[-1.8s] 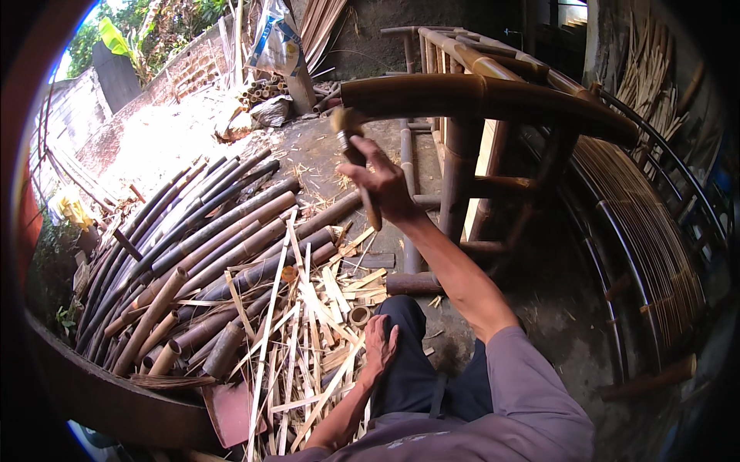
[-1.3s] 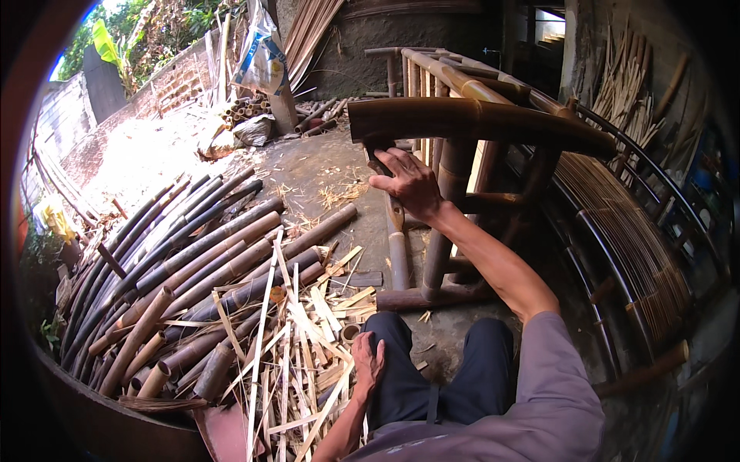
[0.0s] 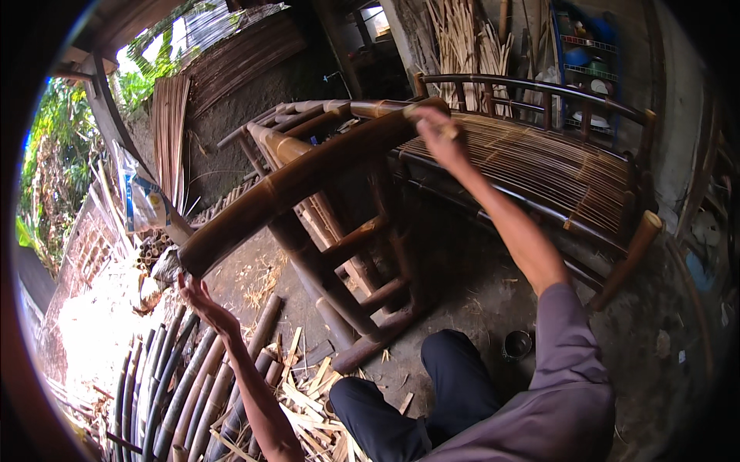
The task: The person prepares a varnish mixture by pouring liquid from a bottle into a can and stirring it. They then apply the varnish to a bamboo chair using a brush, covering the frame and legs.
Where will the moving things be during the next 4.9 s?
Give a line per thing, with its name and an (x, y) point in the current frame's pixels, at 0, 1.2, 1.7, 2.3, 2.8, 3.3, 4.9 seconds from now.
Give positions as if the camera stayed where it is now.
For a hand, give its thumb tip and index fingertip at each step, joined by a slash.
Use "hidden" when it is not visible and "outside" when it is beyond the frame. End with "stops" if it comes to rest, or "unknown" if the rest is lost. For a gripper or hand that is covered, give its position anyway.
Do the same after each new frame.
wooden-handled paintbrush: (437, 125) (324, 271) (296, 253) (333, 291) (359, 301) (341, 208) (527, 337)
left hand: (184, 294)/(180, 273) (186, 285)/(184, 265) (189, 282)/(186, 261) (189, 278)/(188, 260) (190, 280)/(187, 262) (189, 284)/(185, 266) (177, 290)/(165, 278)
right hand: (421, 124)/(417, 113) (314, 269)/(305, 262) (282, 244)/(272, 236) (342, 297)/(326, 291) (360, 295)/(349, 295) (334, 224)/(339, 215) (523, 338)/(522, 333)

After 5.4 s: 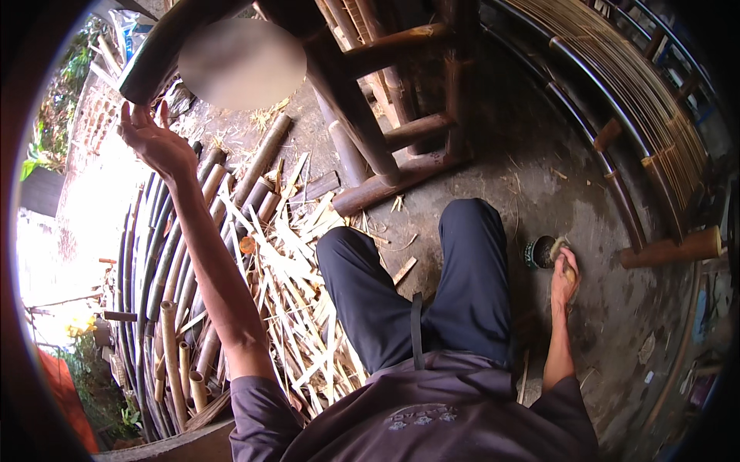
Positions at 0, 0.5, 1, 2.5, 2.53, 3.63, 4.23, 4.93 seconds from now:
wooden-handled paintbrush: (562, 255) (418, 141) (366, 171) (412, 169) (411, 171) (448, 172) (458, 151) (394, 133)
left hand: (121, 125)/(129, 97) (135, 119)/(131, 101) (124, 131)/(119, 118) (137, 121)/(109, 134) (136, 121)/(109, 133) (134, 116)/(115, 123) (140, 119)/(133, 108) (144, 106)/(138, 99)
right hand: (564, 255)/(564, 250) (427, 138)/(428, 128) (362, 165)/(364, 160) (411, 162)/(408, 162) (413, 163)/(411, 162) (448, 164)/(446, 164) (450, 147)/(447, 143) (401, 133)/(393, 135)

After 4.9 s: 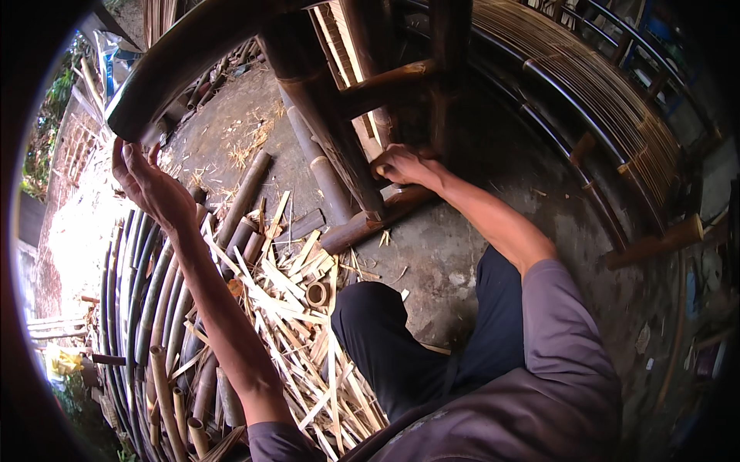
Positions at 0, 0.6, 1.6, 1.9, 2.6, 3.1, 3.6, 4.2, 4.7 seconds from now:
wooden-handled paintbrush: (380, 169) (414, 148) (392, 45) (451, 126) (402, 157) (455, 187) (411, 197) (416, 189) (406, 209)
left hand: (129, 144)/(122, 135) (129, 144)/(121, 135) (135, 131)/(127, 127) (133, 136)/(126, 127) (136, 138)/(120, 137) (130, 143)/(123, 135) (123, 160)/(108, 145) (114, 143)/(103, 137) (118, 144)/(105, 142)
right hand: (387, 167)/(379, 170) (402, 146)/(391, 143) (391, 54)/(383, 35) (441, 114)/(439, 103) (398, 149)/(394, 150) (443, 183)/(446, 176) (413, 184)/(406, 179) (406, 181)/(420, 176) (397, 204)/(396, 197)

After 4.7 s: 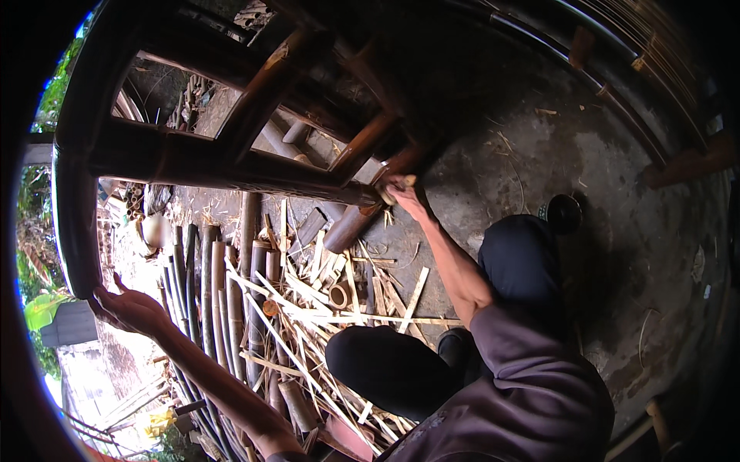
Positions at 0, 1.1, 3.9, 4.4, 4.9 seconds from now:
wooden-handled paintbrush: (395, 186) (363, 215) (328, 234) (335, 216) (348, 224)
right hand: (382, 186)/(381, 176) (358, 225)/(368, 206) (323, 235)/(325, 236) (333, 220)/(336, 218) (344, 224)/(340, 221)

